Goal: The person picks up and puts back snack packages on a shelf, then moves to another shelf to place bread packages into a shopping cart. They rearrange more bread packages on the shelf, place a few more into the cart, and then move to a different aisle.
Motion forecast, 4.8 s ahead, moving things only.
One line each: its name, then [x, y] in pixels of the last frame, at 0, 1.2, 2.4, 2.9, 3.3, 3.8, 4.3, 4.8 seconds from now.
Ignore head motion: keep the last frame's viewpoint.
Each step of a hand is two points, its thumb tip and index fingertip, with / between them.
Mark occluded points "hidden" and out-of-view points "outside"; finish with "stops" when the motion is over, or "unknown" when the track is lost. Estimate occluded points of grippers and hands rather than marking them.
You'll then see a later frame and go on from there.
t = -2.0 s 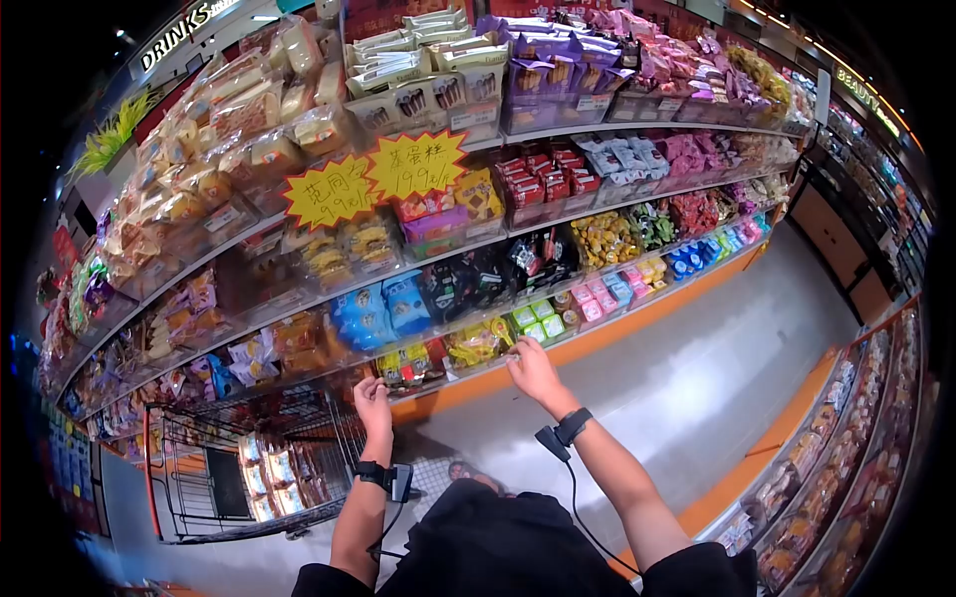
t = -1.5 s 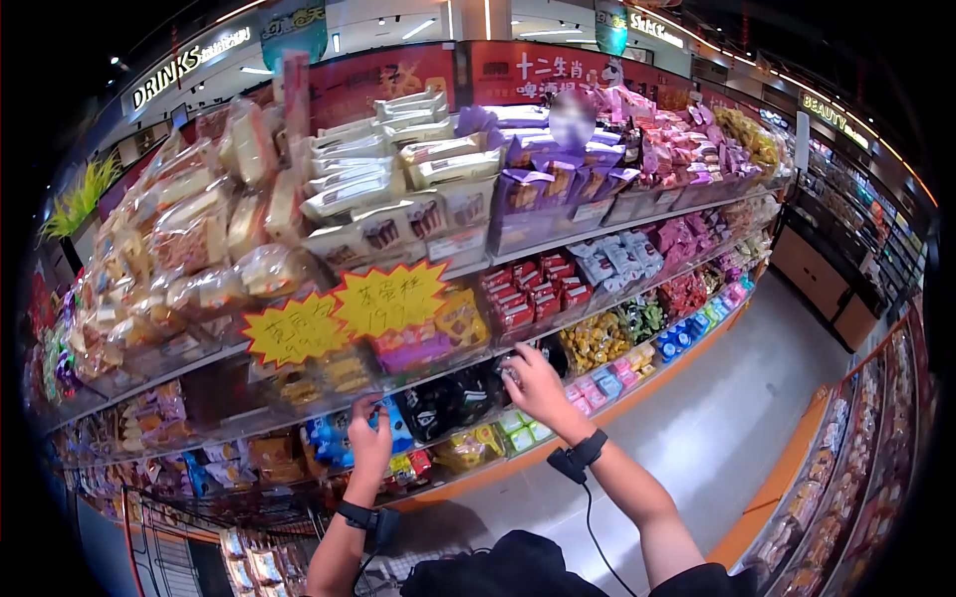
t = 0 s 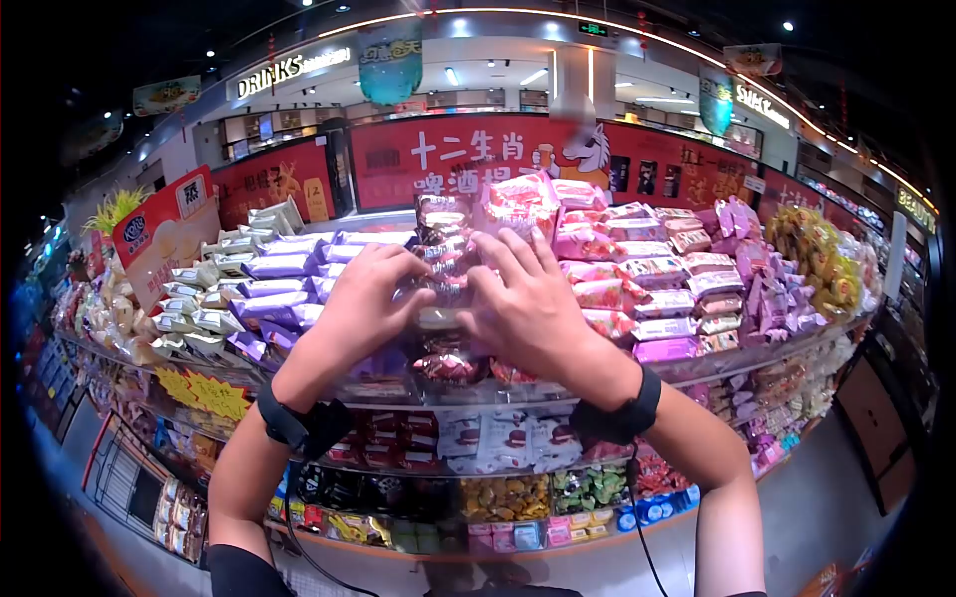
left hand: [428, 297]/[420, 272] [445, 336]/[434, 286] [551, 531]/[550, 502] [595, 553]/[588, 527] [562, 557]/[551, 531] [468, 475]/[459, 450] [447, 455]/[470, 437] [450, 443]/[456, 424]
right hand: [468, 314]/[481, 276] [514, 347]/[518, 303] [616, 529]/[621, 518] [714, 525]/[715, 517] [679, 526]/[680, 509] [543, 482]/[549, 450] [516, 454]/[510, 425] [508, 435]/[507, 408]

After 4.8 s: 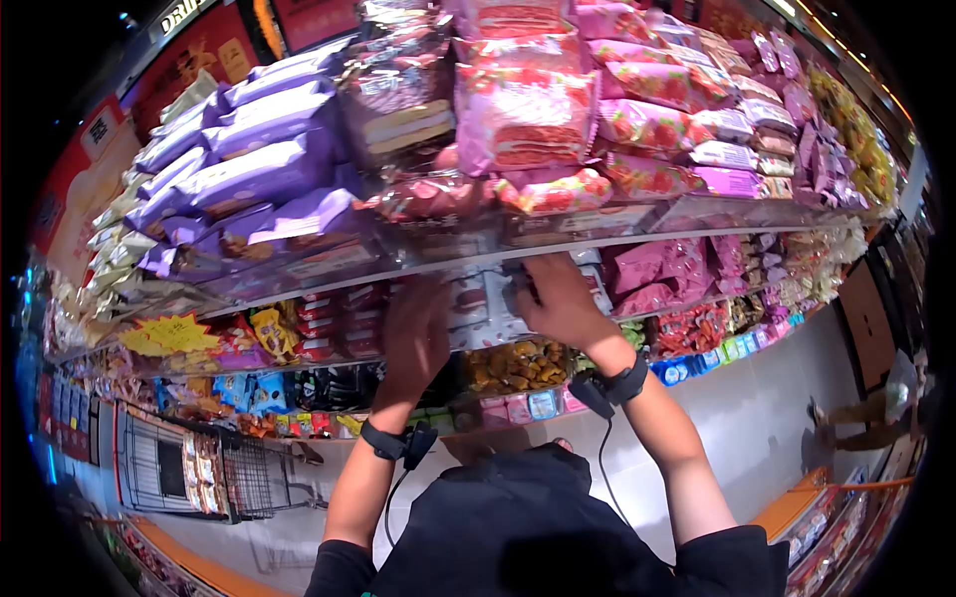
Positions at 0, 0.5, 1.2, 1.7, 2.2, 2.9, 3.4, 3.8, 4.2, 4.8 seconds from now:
left hand: [446, 314]/[450, 288] [476, 311]/[461, 274] [430, 279]/[423, 269] [426, 272]/[422, 260] [476, 307]/[477, 291] [607, 319]/[618, 282] [639, 301]/[649, 274] [643, 306]/[651, 263] [659, 304]/[656, 240] [676, 292]/[677, 238]
right hand: [521, 294]/[514, 257] [489, 256]/[507, 250] [546, 293]/[557, 258] [550, 280]/[561, 257] [623, 301]/[644, 274] [646, 293]/[669, 256] [694, 295]/[708, 261] [704, 291]/[712, 257] [701, 270]/[707, 240] [718, 266]/[727, 251]

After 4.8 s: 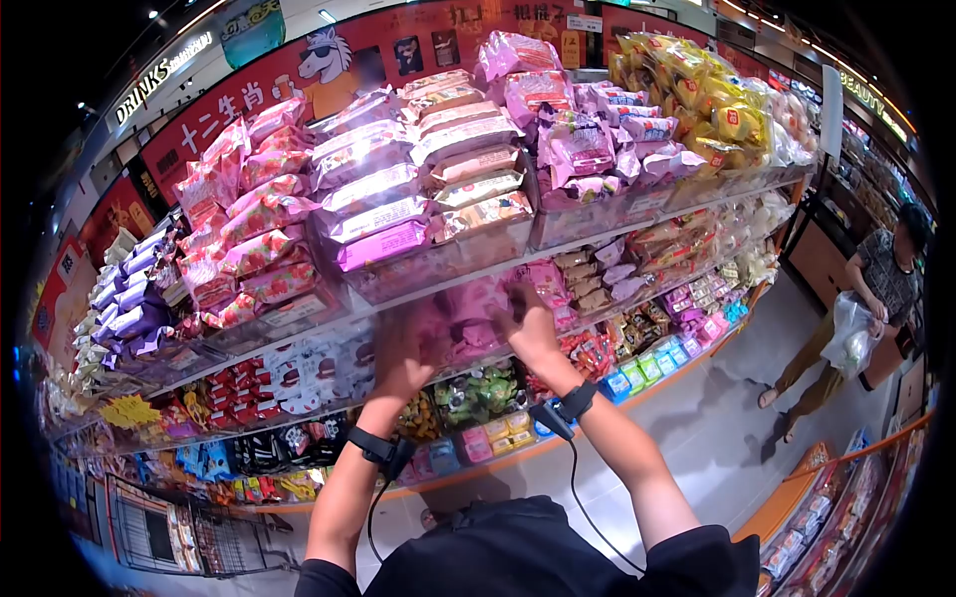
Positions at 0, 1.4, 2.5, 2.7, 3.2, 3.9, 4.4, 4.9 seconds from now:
left hand: [445, 344]/[421, 297] [432, 326]/[440, 329] [476, 345]/[476, 317] [480, 345]/[480, 313] [482, 333]/[485, 295] [470, 330]/[480, 304] [455, 324]/[473, 305] [442, 320]/[465, 295]
right hand: [489, 308]/[508, 288] [492, 351]/[499, 339] [500, 314]/[509, 300] [506, 331]/[511, 318] [493, 317]/[495, 307] [495, 297]/[487, 283] [487, 323]/[484, 308] [510, 316]/[512, 297]

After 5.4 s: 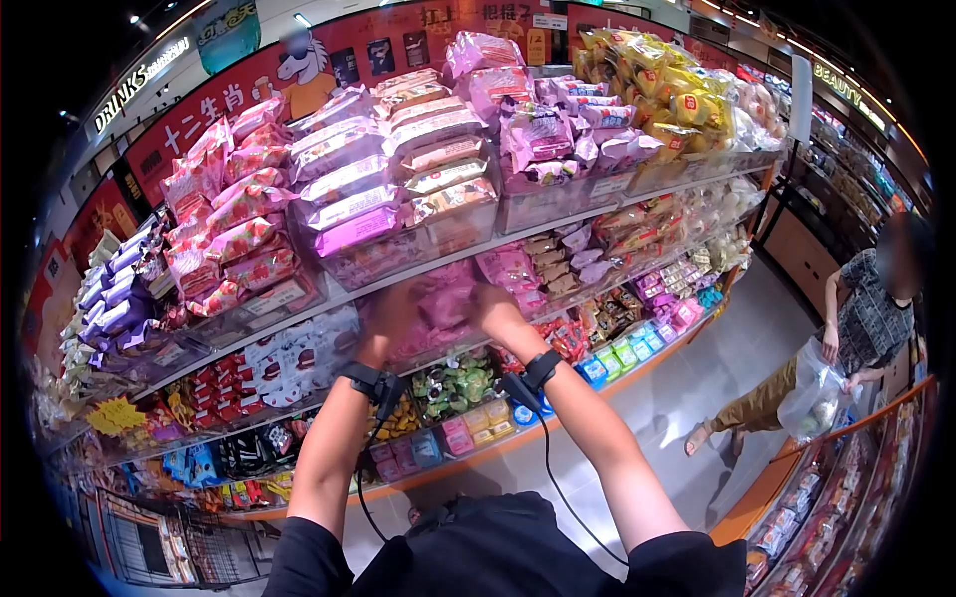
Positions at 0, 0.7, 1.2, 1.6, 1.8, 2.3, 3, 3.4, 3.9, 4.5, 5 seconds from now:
left hand: [416, 294]/[431, 282] [447, 318]/[441, 289] [425, 306]/[433, 296] [430, 311]/[435, 297] [426, 316]/[431, 300] [431, 310]/[432, 295] [436, 288]/[435, 277] [437, 294]/[432, 275] [449, 305]/[454, 285] [420, 302]/[412, 274] [418, 290]/[414, 281]
right hand: [459, 309]/[472, 300] [455, 316]/[463, 298] [468, 302]/[465, 290] [452, 308]/[449, 273] [441, 319]/[441, 286] [447, 297]/[443, 287] [451, 297]/[470, 303] [475, 286]/[482, 278] [505, 285]/[527, 261] [483, 296]/[489, 280] [457, 279]/[455, 270]

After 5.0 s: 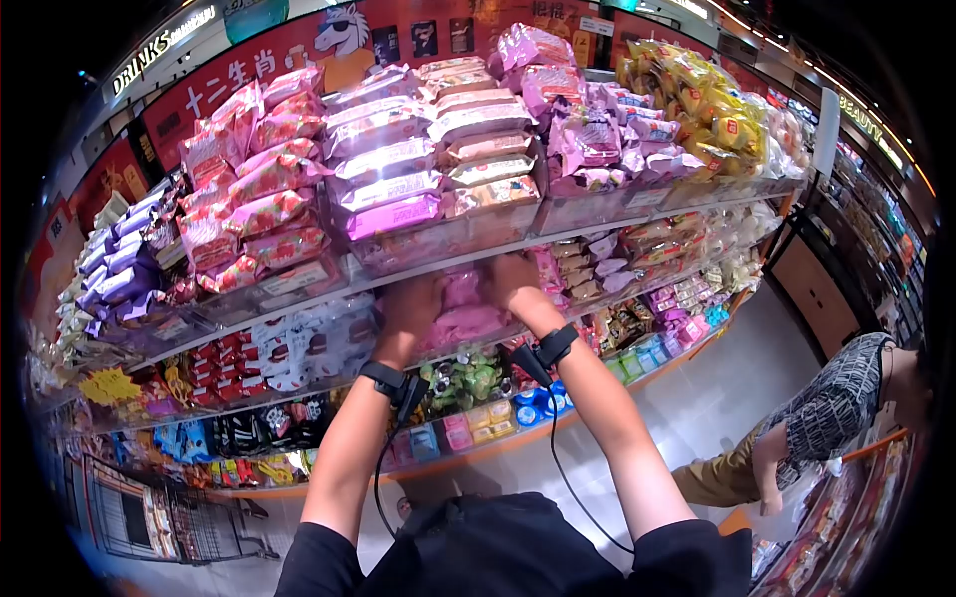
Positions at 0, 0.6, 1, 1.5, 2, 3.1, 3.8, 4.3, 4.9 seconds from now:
left hand: [443, 283]/[439, 273] [408, 345]/[408, 328] [407, 336]/[399, 321] [410, 326]/[405, 317] [425, 344]/[427, 312] [418, 324]/[397, 291] [331, 358]/[324, 340] [299, 392]/[286, 376] [231, 419]/[219, 392]
right hand: [483, 275]/[481, 266] [443, 340]/[434, 319] [444, 330]/[440, 315] [440, 332]/[440, 318] [488, 314]/[480, 291] [442, 323]/[439, 295] [363, 356]/[353, 340] [321, 379]/[312, 361] [247, 383]/[243, 374]

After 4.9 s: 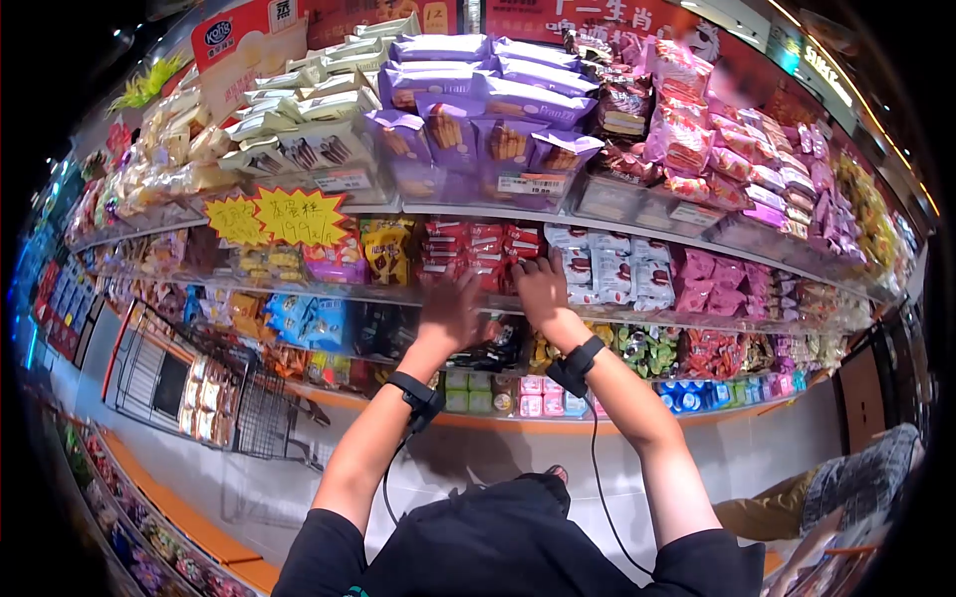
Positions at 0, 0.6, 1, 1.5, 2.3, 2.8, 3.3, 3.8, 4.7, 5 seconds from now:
left hand: [475, 312]/[477, 278] [408, 304]/[397, 265] [367, 301]/[361, 264] [350, 312]/[349, 273] [309, 317]/[302, 281] [270, 342]/[258, 310] [270, 351]/[261, 321] [295, 342]/[296, 338] [223, 312]/[218, 290] [198, 219]/[192, 197]
right hand: [522, 280]/[519, 270] [432, 297]/[434, 274] [388, 255]/[389, 235] [385, 272]/[392, 250] [319, 312]/[329, 307] [318, 308]/[324, 282] [319, 321]/[329, 303] [365, 330]/[377, 332] [306, 232]/[289, 215] [253, 161]/[260, 130]

